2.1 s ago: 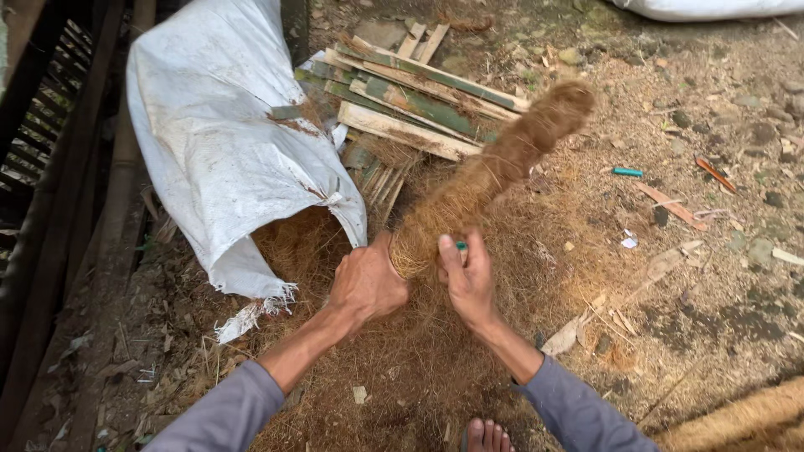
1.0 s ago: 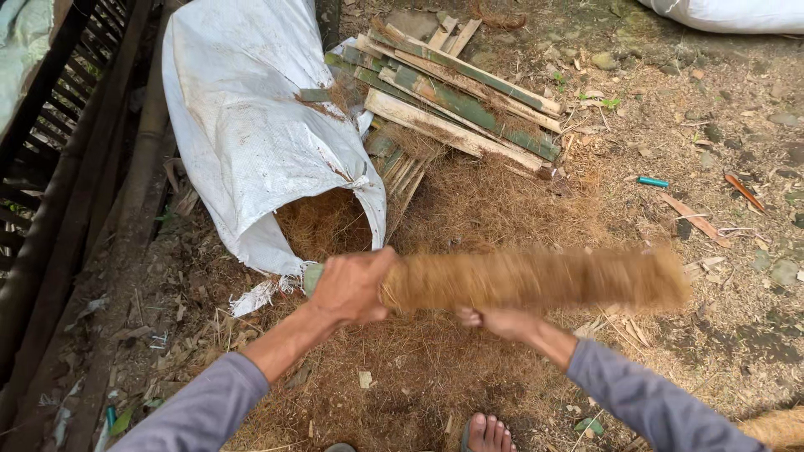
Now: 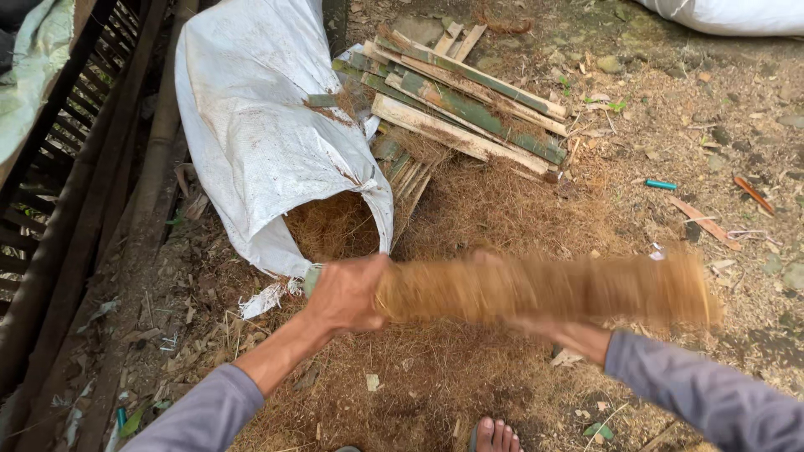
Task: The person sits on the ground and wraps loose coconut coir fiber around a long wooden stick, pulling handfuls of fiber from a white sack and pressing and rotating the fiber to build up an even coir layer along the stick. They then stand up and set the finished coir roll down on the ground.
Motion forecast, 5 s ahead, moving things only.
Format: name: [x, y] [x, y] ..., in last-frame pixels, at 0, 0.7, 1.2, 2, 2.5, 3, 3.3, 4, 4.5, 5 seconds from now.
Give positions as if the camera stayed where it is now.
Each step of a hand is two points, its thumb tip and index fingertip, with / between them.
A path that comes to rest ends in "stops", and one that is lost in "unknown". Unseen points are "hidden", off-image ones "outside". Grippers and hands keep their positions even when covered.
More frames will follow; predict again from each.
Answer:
coir-wrapped bamboo stick: [509, 289] [506, 342] [471, 225] [499, 170] [546, 192] [620, 213] [634, 211] [658, 212] [673, 211] [672, 192]
thread spool with green core: hidden [443, 259] [425, 312] [463, 261] [504, 269] [608, 251] [611, 260] [627, 269] [653, 257] [616, 260]
handful of loose coir fiber: hidden hidden hidden hidden hidden hidden hidden [359, 224] [453, 211] [482, 235]
left hand: [373, 298]/[381, 274] [418, 293]/[419, 288] [393, 267]/[394, 242] [445, 262]/[428, 242] [451, 291]/[448, 250] [331, 235]/[307, 190] [294, 200]/[311, 173] [358, 239]/[336, 216] [419, 235]/[432, 199] [462, 268]/[472, 215]
right hand: [457, 295]/[469, 297] [442, 287]/[456, 277] [425, 309]/[442, 307] [443, 274]/[445, 258] [470, 275]/[476, 261] [567, 247]/[582, 244] [569, 256]/[584, 277] [577, 270]/[596, 286] [602, 259]/[616, 251] [566, 264]/[579, 267]

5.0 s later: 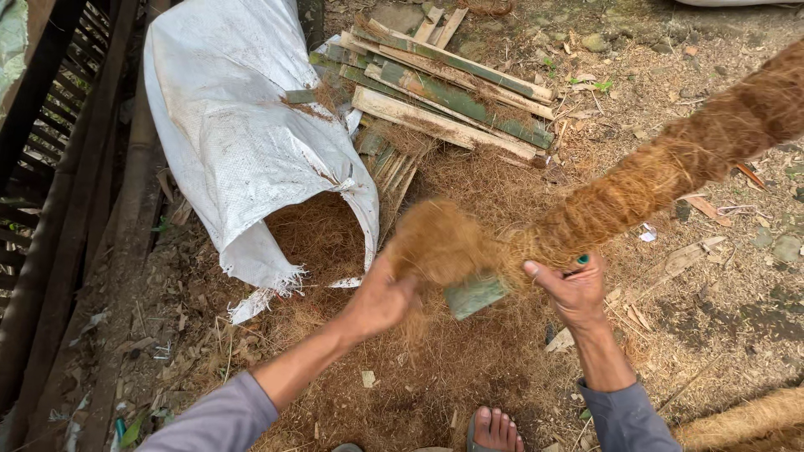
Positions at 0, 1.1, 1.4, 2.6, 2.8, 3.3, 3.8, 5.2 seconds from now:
coir-wrapped bamboo stick: [634, 188] [642, 202] [648, 188] [624, 205] [621, 201] [629, 203] [629, 193] [586, 192]
thread spool with green core: [580, 261] [583, 257] [566, 263] [551, 267] [556, 264] [565, 257] [545, 262] [528, 265]
handful of loose coir fiber: [437, 244] [434, 232] [482, 282] [463, 302] [468, 294] [408, 214] [477, 254] [463, 260]
left hand: [416, 280]/[426, 222] [416, 254]/[426, 201] [444, 304]/[498, 265] [442, 360]/[473, 270] [421, 312]/[478, 285] [395, 252]/[395, 200] [439, 269]/[475, 236] [440, 282]/[444, 249]
right hand: [531, 267]/[543, 270] [535, 255]/[545, 248] [523, 264]/[531, 261] [507, 259]/[521, 267] [517, 254]/[540, 268] [525, 249]/[548, 257] [510, 256]/[523, 266] [479, 281]/[513, 253]

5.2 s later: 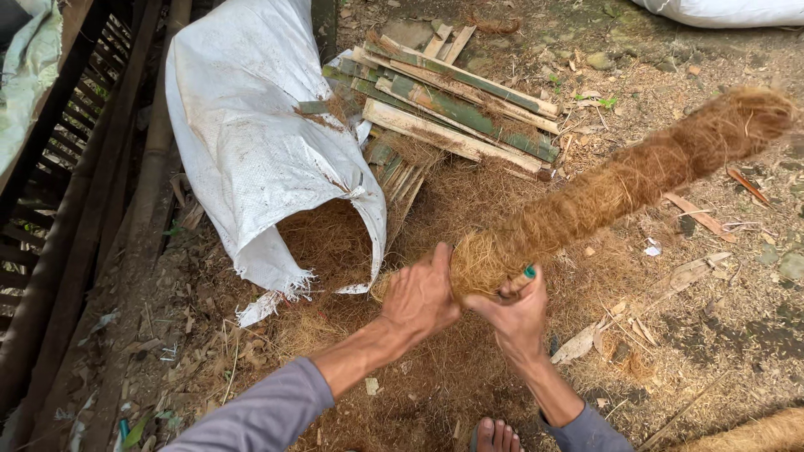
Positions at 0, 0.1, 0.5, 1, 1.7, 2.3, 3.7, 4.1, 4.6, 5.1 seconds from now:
coir-wrapped bamboo stick: [584, 203] [594, 205] [634, 226] [644, 246] [670, 242] [626, 239] [503, 318] [558, 349] [486, 320] [544, 363]
thread spool with green core: [526, 275] [531, 274] [568, 271] [577, 274] [564, 285] hidden [494, 274] [467, 298] [434, 329] [475, 283]
handful of loose coir fiber: [462, 269] [466, 265] [491, 246] [490, 244] [517, 242] [489, 267] hidden hidden hidden hidden
left hand: [439, 290]/[443, 257] [448, 285]/[449, 249] [493, 283]/[473, 218] [513, 293]/[448, 207] [467, 267]/[506, 225] [490, 330]/[481, 245] [415, 307]/[423, 293] [400, 330]/[417, 308] [413, 317]/[403, 311] [409, 321]/[425, 305]
right hand: [478, 290]/[511, 262] [476, 280]/[510, 259] [516, 267]/[544, 248] [525, 263]/[529, 263] [505, 285]/[516, 276] [483, 302]/[481, 305] [470, 288]/[502, 295] [476, 341]/[485, 344] [434, 347]/[455, 338] [454, 289]/[467, 305]

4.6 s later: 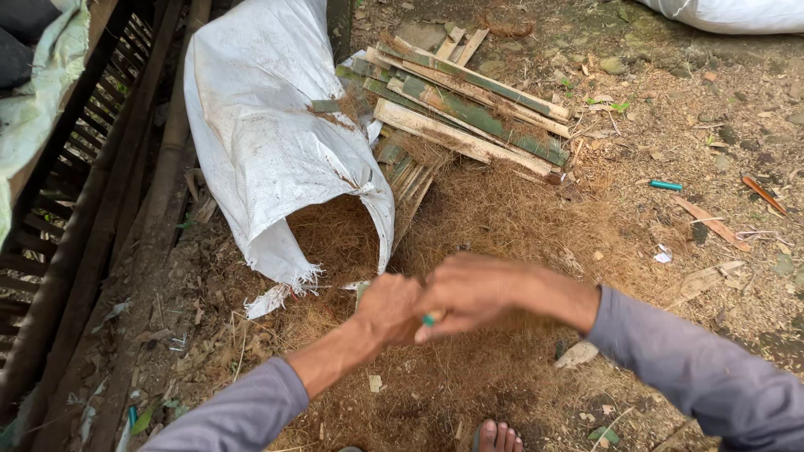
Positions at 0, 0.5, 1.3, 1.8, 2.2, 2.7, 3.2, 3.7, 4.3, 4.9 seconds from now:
coir-wrapped bamboo stick: [484, 314] [541, 358] [447, 176] [509, 239] [469, 305] [525, 342] [483, 143] [558, 50] [462, 110] [374, 136]
thread spool with green core: [431, 319] [475, 277] [466, 290] [428, 299] [437, 257] [469, 263] [504, 223] [553, 167] [509, 228] [469, 281]
left hand: [411, 308]/[401, 303] [407, 313]/[423, 296] [439, 274]/[406, 215] [421, 299]/[417, 283] [390, 306]/[399, 288] [410, 330]/[429, 286] [442, 265]/[430, 229] [499, 203]/[485, 137] [461, 290]/[467, 240] [405, 330]/[411, 262]
right hand: [430, 337]/[452, 329] [454, 283]/[466, 299] [444, 286]/[462, 299] [433, 304]/[443, 297] [419, 292]/[441, 277] [439, 276]/[437, 280] [449, 260]/[451, 252] [496, 164]/[490, 153] [481, 240]/[488, 218] [452, 308]/[456, 288]

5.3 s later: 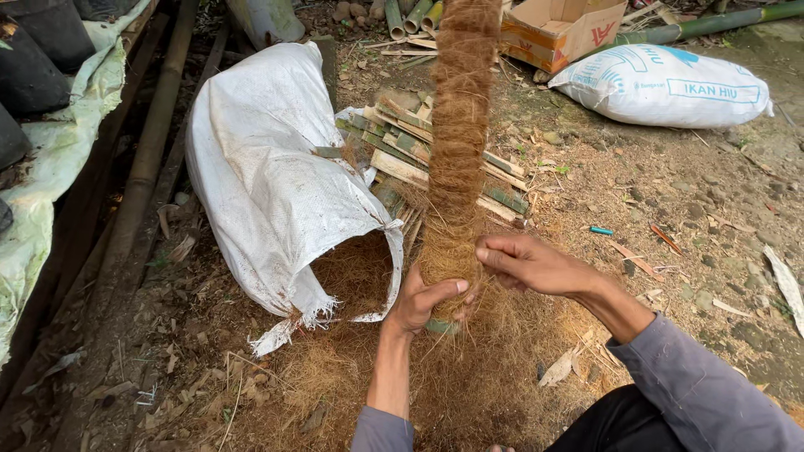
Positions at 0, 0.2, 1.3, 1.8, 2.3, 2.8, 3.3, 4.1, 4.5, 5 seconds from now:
coir-wrapped bamboo stick: [457, 151] [464, 142] [576, 130] [466, 161] [465, 158] [440, 158] [445, 154] [418, 145] [425, 148] [377, 160]
thread spool with green core: hidden hidden hidden hidden hidden [510, 274] [514, 262] [488, 272] [515, 271] [527, 250]
left hand: [464, 286]/[467, 264] [468, 285]/[469, 259] [458, 264]/[451, 248] [526, 280]/[520, 234] [501, 256]/[484, 233] [484, 254]/[466, 235] [481, 252]/[462, 234] [479, 236]/[474, 232] [496, 273]/[468, 208] [485, 250]/[476, 219]
right hand: [486, 255]/[497, 273] [497, 262]/[498, 276] [527, 236]/[545, 253] [504, 290]/[486, 288] [486, 297]/[490, 266] [506, 271]/[484, 239] [501, 265]/[493, 254] [494, 296]/[495, 277] [502, 285]/[494, 275] [508, 265]/[503, 261]

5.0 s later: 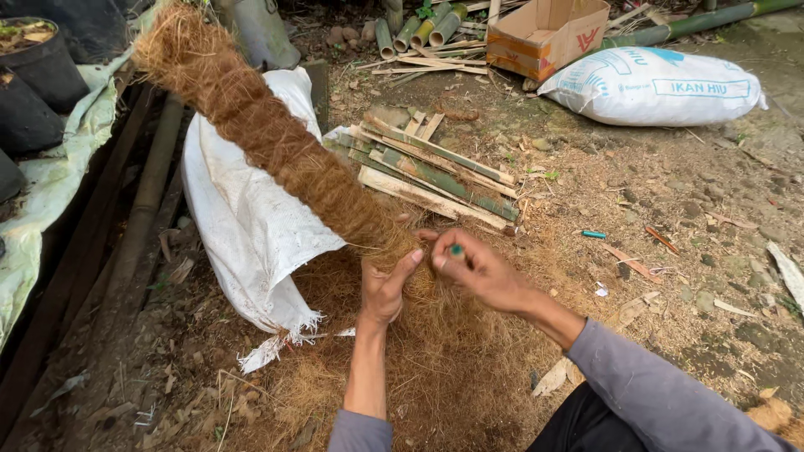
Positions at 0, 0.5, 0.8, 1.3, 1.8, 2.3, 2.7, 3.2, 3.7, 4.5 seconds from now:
coir-wrapped bamboo stick: [308, 173] [313, 157] [280, 165] [274, 187] [265, 211] [253, 190] [229, 198] [265, 244] [330, 241] [271, 256]
thread spool with green core: [455, 251] [429, 270] [462, 261] [461, 262] [459, 264] [452, 259] [454, 254] [444, 318] [451, 293] [461, 256]
left hand: [418, 254]/[411, 225] [392, 247]/[400, 232] [420, 273]/[395, 213] [423, 236]/[415, 217] [427, 257]/[405, 231] [421, 242]/[400, 207] [399, 236]/[375, 207] [392, 243]/[401, 228] [409, 243]/[399, 216] [433, 248]/[435, 230]
right hand: [436, 266]/[434, 263] [417, 291]/[425, 281] [442, 293]/[458, 275] [431, 294]/[446, 296] [431, 276]/[449, 275] [432, 264]/[437, 245] [431, 263]/[447, 269] [413, 327]/[448, 327] [494, 253]/[492, 256] [439, 267]/[464, 273]

